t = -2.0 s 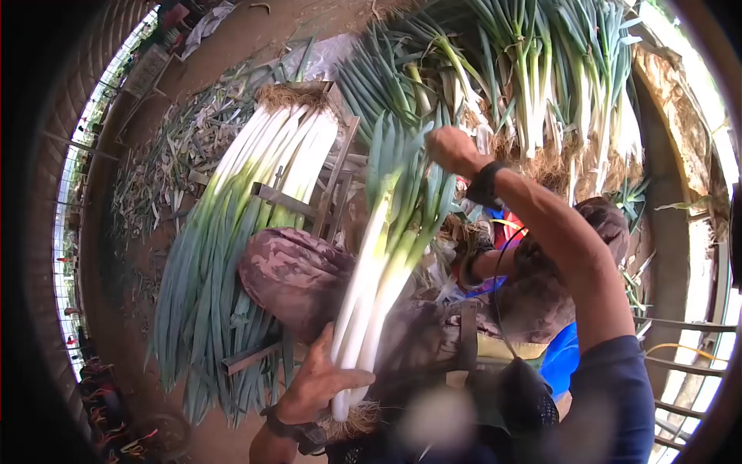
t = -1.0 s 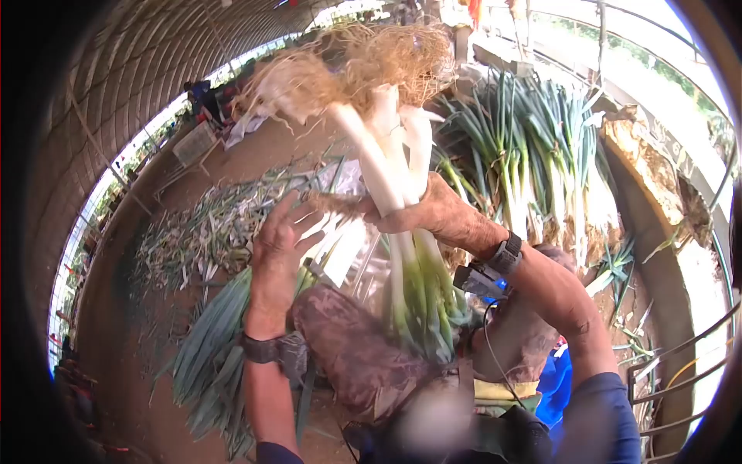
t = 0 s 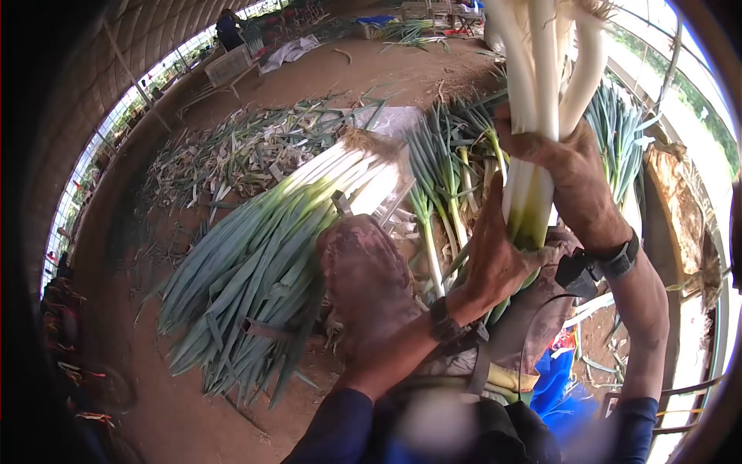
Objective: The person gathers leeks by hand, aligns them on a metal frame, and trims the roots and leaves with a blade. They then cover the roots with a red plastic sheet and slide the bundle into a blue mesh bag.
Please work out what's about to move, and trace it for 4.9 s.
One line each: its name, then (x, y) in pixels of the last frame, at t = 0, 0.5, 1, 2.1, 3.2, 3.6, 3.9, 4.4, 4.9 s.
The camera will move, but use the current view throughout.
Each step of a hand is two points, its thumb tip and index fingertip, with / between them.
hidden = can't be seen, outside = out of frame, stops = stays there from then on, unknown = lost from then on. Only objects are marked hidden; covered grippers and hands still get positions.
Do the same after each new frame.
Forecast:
bunch of leeks: (533, 174) (240, 161) (113, 186) (299, 204) (311, 193) stops
bunch of leeks: hidden hidden hidden hidden (496, 152) (496, 152) (500, 159) (497, 164) (469, 162)

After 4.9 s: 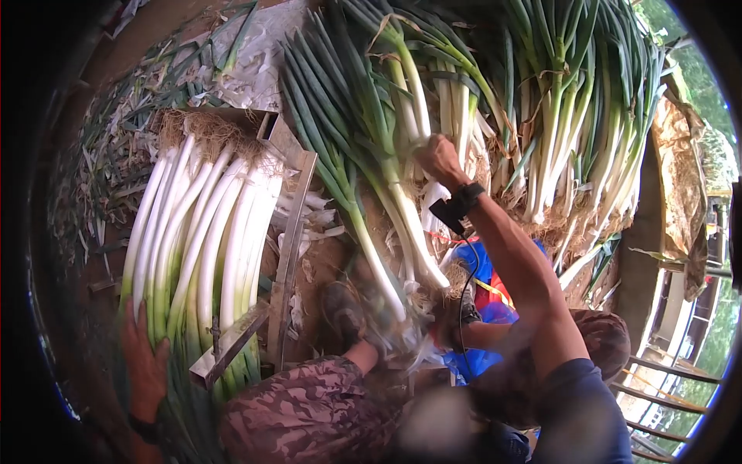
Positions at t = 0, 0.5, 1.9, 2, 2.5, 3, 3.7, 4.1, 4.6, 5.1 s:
bunch of leeks: (414, 93) (441, 69) (544, 359) (529, 417) outside outside (626, 432) (600, 458) outside (588, 455)
left hand: (164, 340)/(139, 304) (161, 339)/(138, 304) (405, 445)/(415, 437) (457, 443)/(469, 447) (530, 453)/(556, 450) unknown
right hand: (421, 147)/(424, 153) (454, 112)/(443, 99) (543, 425)/(526, 392) (514, 454)/(516, 434) outside unknown

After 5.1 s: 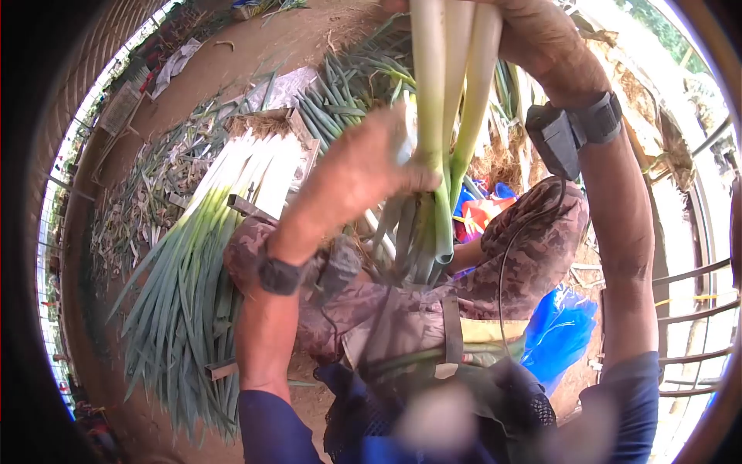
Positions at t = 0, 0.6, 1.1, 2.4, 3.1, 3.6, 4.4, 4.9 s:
bunch of leeks: (446, 133) (516, 115) (377, 106) (396, 128) (401, 115) (425, 108) (374, 141) (339, 165)
left hand: (436, 181)/(428, 129) (373, 210)/(359, 172) (401, 120)/(384, 82) (417, 145)/(430, 94) (414, 150)/(411, 128) (430, 154)/(436, 145) unknown
right hand: outside outside (394, 2)/outside (372, 19)/(341, 30) (397, 80)/(380, 96) (405, 81)/(381, 76) (353, 190)/(341, 155) (319, 196)/(319, 180)

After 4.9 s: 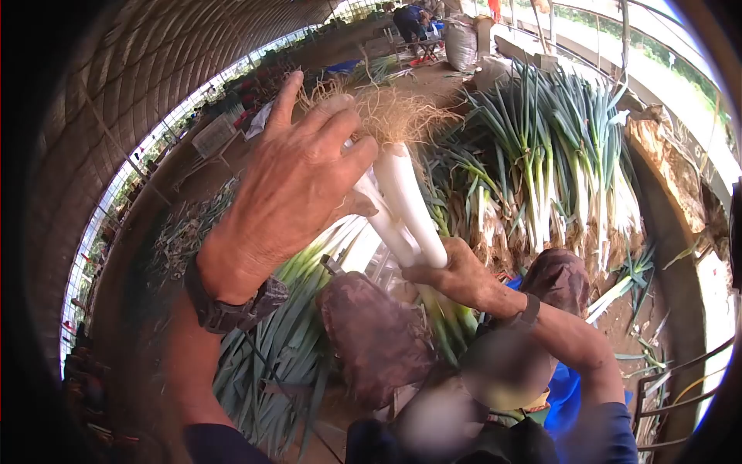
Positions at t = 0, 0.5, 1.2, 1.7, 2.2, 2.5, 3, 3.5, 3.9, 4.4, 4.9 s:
bunch of leeks: (423, 255) (405, 271) (452, 217) (482, 240) (207, 242) (100, 322) (234, 351) (290, 292) (315, 264) (327, 272) (329, 286)
left hand: (363, 199)/(365, 150) (291, 145)/(288, 150) (455, 279)/(461, 263) (488, 312)/(496, 275) (173, 188)/(152, 100) (119, 333)/(109, 311) (238, 370)/(234, 361) (288, 306)/(290, 300) (312, 276)/(312, 268) (321, 279)/(322, 276) (315, 314)/(311, 276)
right hand: (406, 273)/(407, 262) (393, 298)/(391, 284) (431, 213)/(424, 208) (438, 220)/(420, 178) outside (260, 263)/(248, 233) (279, 324)/(276, 322) (297, 285)/(277, 306) (375, 193)/(367, 187) (359, 226)/(349, 227) (363, 231)/(359, 234)

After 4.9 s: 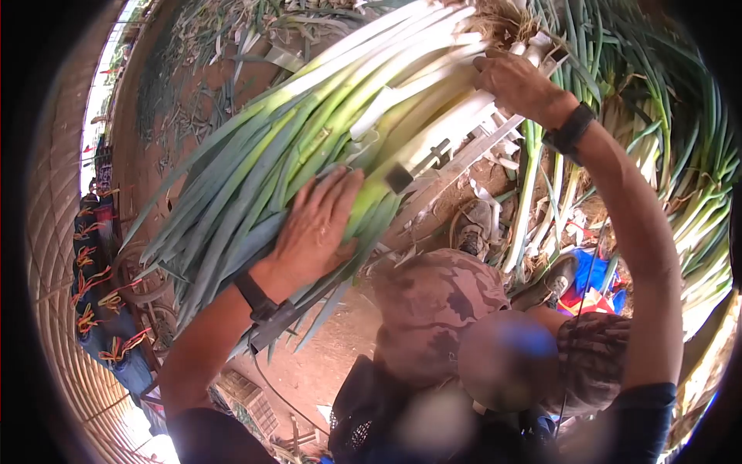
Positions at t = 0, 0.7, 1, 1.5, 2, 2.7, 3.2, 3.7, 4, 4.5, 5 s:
bunch of leeks: (388, 162) (431, 148) stops
bunch of leeks: hidden hidden hidden hidden (626, 143) (648, 267) (616, 399) (674, 307) (692, 257) (582, 188) (599, 179)
left hand: (348, 237)/(358, 173) (384, 209)/(398, 155) (381, 205)/(398, 153) (375, 211)/(384, 144) (376, 209)/(390, 143) (361, 182)/(390, 139) outside/(542, 434) unknown
right hand: (491, 84)/(479, 83) (558, 206)/(567, 205) (553, 203)/(562, 204) (588, 150)/(602, 156) (610, 153)/(606, 165) (593, 309)/(574, 313) outside unknown

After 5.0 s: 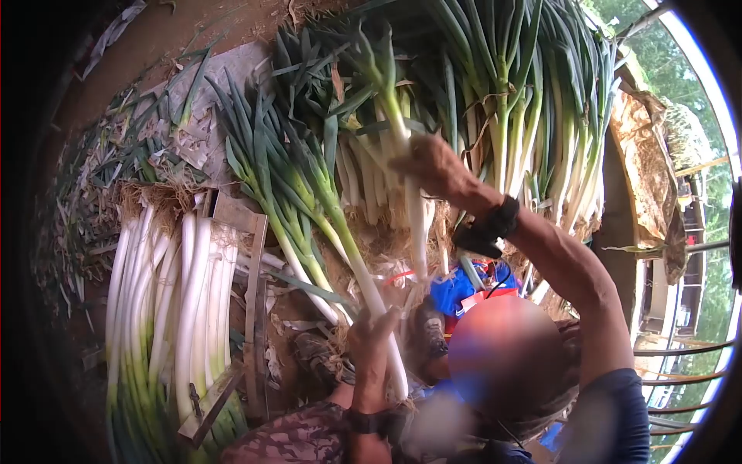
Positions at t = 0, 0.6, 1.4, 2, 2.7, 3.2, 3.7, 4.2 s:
bunch of leeks: (354, 255) (340, 266) (355, 283) (323, 287) (346, 283) (344, 267) (342, 274) (377, 343)
left hand: (393, 309)/(388, 299) (371, 323)/(377, 294) (405, 333)/(401, 321) (380, 379)/(386, 351) (402, 353)/(395, 341) (386, 333)/(377, 326) (397, 343)/(389, 331) (408, 409)/(409, 403)
right hand: (391, 164)/(401, 169) (447, 164)/(447, 156) (395, 300)/(397, 295) (415, 374)/(412, 368) (448, 149)/(450, 158) (428, 191)/(433, 180) (483, 136)/(474, 129) (404, 410)/(386, 397)

